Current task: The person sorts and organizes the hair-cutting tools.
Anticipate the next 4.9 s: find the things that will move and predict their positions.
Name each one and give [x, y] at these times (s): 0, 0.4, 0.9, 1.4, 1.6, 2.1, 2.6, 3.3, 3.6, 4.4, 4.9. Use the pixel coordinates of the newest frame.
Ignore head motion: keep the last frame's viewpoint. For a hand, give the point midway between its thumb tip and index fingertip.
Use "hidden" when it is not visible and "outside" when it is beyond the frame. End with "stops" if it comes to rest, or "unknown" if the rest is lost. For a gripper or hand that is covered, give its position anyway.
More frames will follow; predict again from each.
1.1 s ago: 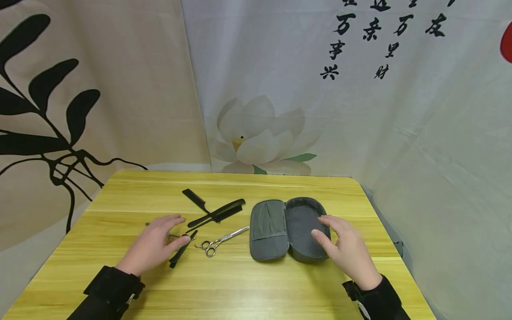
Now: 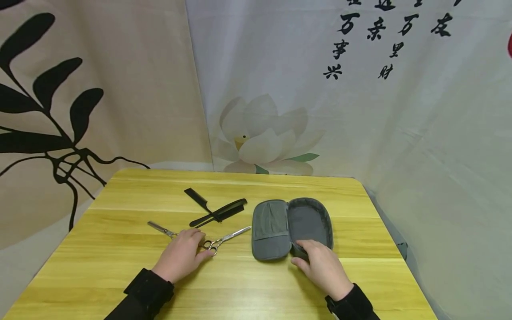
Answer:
black hair clip: [189, 242] [190, 240] [194, 237] [188, 236] [191, 230] [215, 236] [232, 235] [261, 242] [261, 245] stops
left hand: [205, 246] [195, 237] [195, 238] [193, 223] [195, 217] [211, 220] [223, 226] [248, 233] stops
right hand: [290, 251] [292, 251] [292, 251] [291, 250] [291, 250] [290, 248] [292, 245] [287, 243] [277, 249] [274, 255] [275, 253]

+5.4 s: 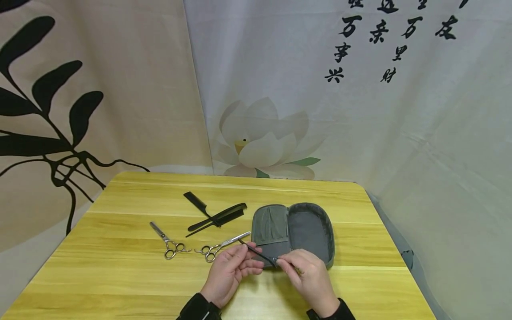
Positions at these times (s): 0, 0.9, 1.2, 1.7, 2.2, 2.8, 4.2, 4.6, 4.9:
black hair clip: [262, 255] [263, 255] [262, 254] [266, 251] [266, 250] [271, 244] [316, 237] stops
left hand: [249, 246] [251, 248] [248, 247] [246, 248] [254, 256] [258, 260] stops
right hand: [274, 261] [275, 264] [276, 263] [277, 260] [279, 260] [283, 256] [320, 242] stops

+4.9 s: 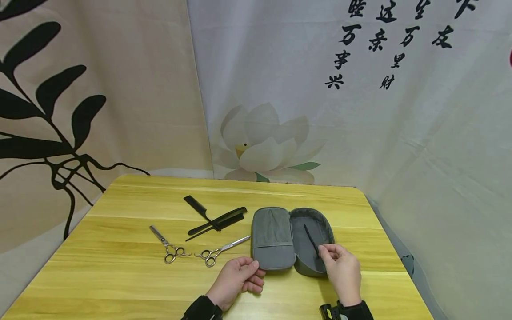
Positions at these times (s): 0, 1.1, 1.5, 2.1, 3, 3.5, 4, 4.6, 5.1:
left hand: [258, 265] [258, 265] [258, 267] [257, 269] [222, 239] [210, 228] [204, 219] [199, 219] [191, 214]

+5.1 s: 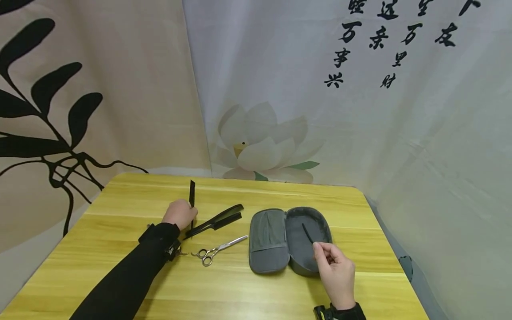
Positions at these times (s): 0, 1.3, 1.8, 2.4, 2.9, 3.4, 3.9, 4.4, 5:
black tail comb: [192, 207] [211, 214] [237, 222] [246, 231] [251, 237] [251, 240] [250, 243] [257, 239] [257, 236]
left hand: [188, 213] [216, 227] [245, 241] [255, 248] [259, 252] [261, 251] [260, 251] [246, 248] [240, 255]
right hand: [311, 245] [312, 244] [289, 252] [268, 262] [263, 270] [263, 269] [265, 268] [271, 262] [273, 262]

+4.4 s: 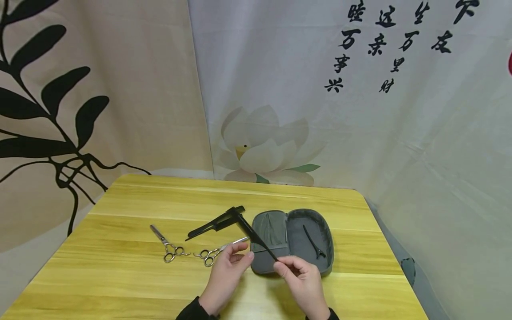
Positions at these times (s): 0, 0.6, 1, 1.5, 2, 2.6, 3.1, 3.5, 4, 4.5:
black tail comb: [258, 239] [259, 236] [259, 236] [265, 230] [289, 218] [312, 208] [319, 212] [316, 219] [307, 236] [305, 239]
left hand: [248, 248] [242, 256] [244, 257] [250, 257] [259, 269] stops
right hand: [273, 263] [274, 262] [274, 262] [280, 257] [297, 248] [314, 242] [322, 243] [333, 245] [321, 253] [312, 262]

